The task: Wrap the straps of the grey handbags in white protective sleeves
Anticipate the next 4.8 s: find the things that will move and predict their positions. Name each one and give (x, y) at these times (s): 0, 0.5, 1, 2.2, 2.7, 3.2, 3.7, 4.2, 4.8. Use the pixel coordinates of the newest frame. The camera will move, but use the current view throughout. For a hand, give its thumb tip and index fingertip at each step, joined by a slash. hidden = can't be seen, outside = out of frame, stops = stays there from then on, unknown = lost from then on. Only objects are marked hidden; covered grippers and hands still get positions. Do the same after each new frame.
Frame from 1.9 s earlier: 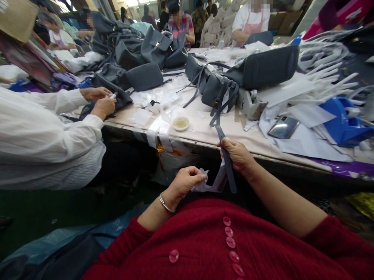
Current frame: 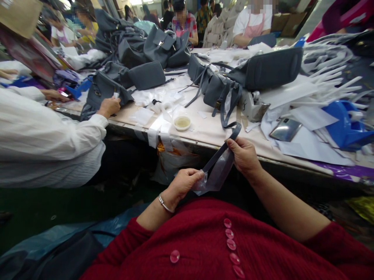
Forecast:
grey handbag with long straps: (220, 93) (220, 93) (220, 93) (220, 90) (221, 89) (225, 78) (226, 66) (228, 56) (228, 60)
translucent white protective sleeve: (216, 175) (217, 174) (217, 174) (204, 173) (201, 174) (204, 153) (211, 125) (218, 104) (220, 100)
left hand: (206, 173)/(204, 178) (205, 173)/(204, 175) (204, 171)/(202, 169) (212, 150)/(208, 151) (208, 152)/(208, 152) (210, 137)/(210, 140) (212, 116)/(210, 124) (224, 88)/(222, 94) (226, 79)/(225, 82)
right hand: (228, 140)/(228, 142) (231, 137)/(231, 139) (231, 136)/(231, 138) (210, 157)/(217, 140) (215, 146)/(212, 139) (210, 128)/(209, 129) (224, 84)/(222, 86) (228, 75)/(222, 81) (229, 72)/(224, 72)

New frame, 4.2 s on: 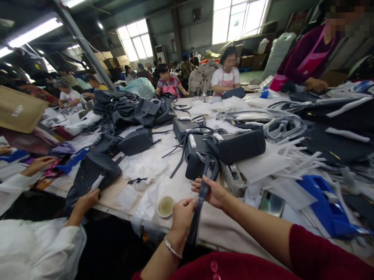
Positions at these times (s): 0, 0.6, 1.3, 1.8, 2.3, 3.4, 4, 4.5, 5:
grey handbag with long straps: (200, 157) (202, 153) (204, 146) (204, 146) (203, 145) (201, 147) (200, 145) (199, 149) (198, 150)
translucent white protective sleeve: (195, 222) (199, 206) (205, 194) (205, 191) (206, 186) (204, 182) (203, 179) (202, 180) (199, 167)
left hand: (198, 200)/(199, 200) (202, 177)/(202, 177) (208, 162)/(208, 163) (207, 165)/(208, 163) (205, 164)/(207, 165) (199, 156)/(200, 157) (202, 147)/(201, 149) (201, 164)/(192, 156) (204, 175)/(186, 163)
right hand: (202, 176)/(198, 180) (205, 162)/(200, 165) (212, 163)/(210, 160) (215, 162)/(214, 164) (216, 159)/(215, 162) (210, 159)/(208, 160) (209, 156)/(207, 158) (207, 154)/(207, 155) (205, 153)/(206, 153)

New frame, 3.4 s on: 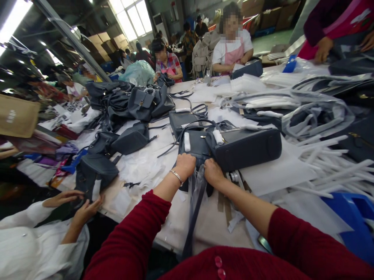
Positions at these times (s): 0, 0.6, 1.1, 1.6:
translucent white protective sleeve: (197, 196) (197, 190) (198, 188) (193, 175)
left hand: (192, 164)/(193, 164) (196, 151)/(196, 153) (193, 175)/(182, 164) (198, 184)/(178, 170)
right hand: (206, 166)/(204, 167) (206, 161)/(204, 162) (204, 157)/(204, 157) (201, 156)/(203, 155)

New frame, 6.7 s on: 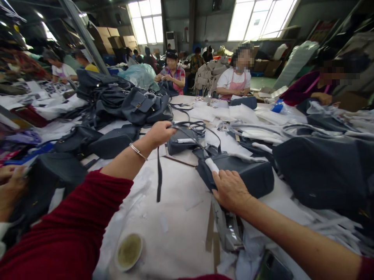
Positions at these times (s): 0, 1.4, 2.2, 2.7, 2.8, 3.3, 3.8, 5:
grey handbag with long straps: (237, 174) (179, 217) (182, 198) (173, 235) (168, 250) outside outside outside
right hand: (215, 189)/(214, 175) (178, 268)/(172, 250) (170, 270)/(171, 265) outside outside outside outside outside

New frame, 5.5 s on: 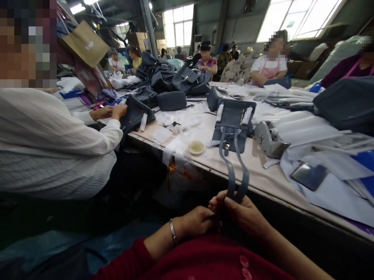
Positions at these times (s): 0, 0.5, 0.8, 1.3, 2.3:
translucent white protective sleeve: hidden hidden (176, 150) (191, 218) (207, 205)
left hand: (220, 223)/(222, 229) (196, 172)/(200, 172) (195, 165)/(196, 170) (188, 235)/(192, 235) (207, 188)/(210, 193)
right hand: (227, 200)/(220, 199) (235, 203)/(227, 200) (232, 207)/(224, 204) (226, 204)/(218, 204) (211, 210)/(208, 216)

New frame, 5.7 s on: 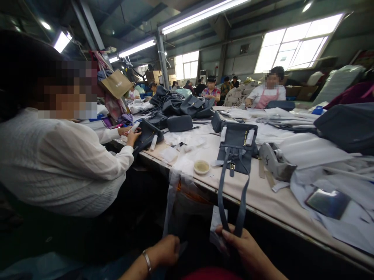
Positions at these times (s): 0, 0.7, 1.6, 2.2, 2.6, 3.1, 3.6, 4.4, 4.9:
translucent white protective sleeve: (219, 229) (221, 221) (222, 222) (206, 231) (224, 219) (210, 215) (209, 213) (217, 229) (212, 223)
left hand: (176, 255)/(176, 252) (221, 212)/(218, 214) (226, 223)/(226, 221) (169, 258)/(172, 253) (237, 234)/(235, 227) (218, 214)/(220, 224) (219, 217)/(218, 217) (227, 227)/(225, 241) (220, 217)/(221, 228)
right hand: (223, 232)/(217, 235) (232, 232)/(225, 230) (229, 221)/(222, 217) (231, 218)/(225, 213) (234, 222)/(226, 215) (239, 213)/(233, 210) (232, 219)/(227, 224) (236, 209)/(233, 208) (246, 204)/(243, 207)

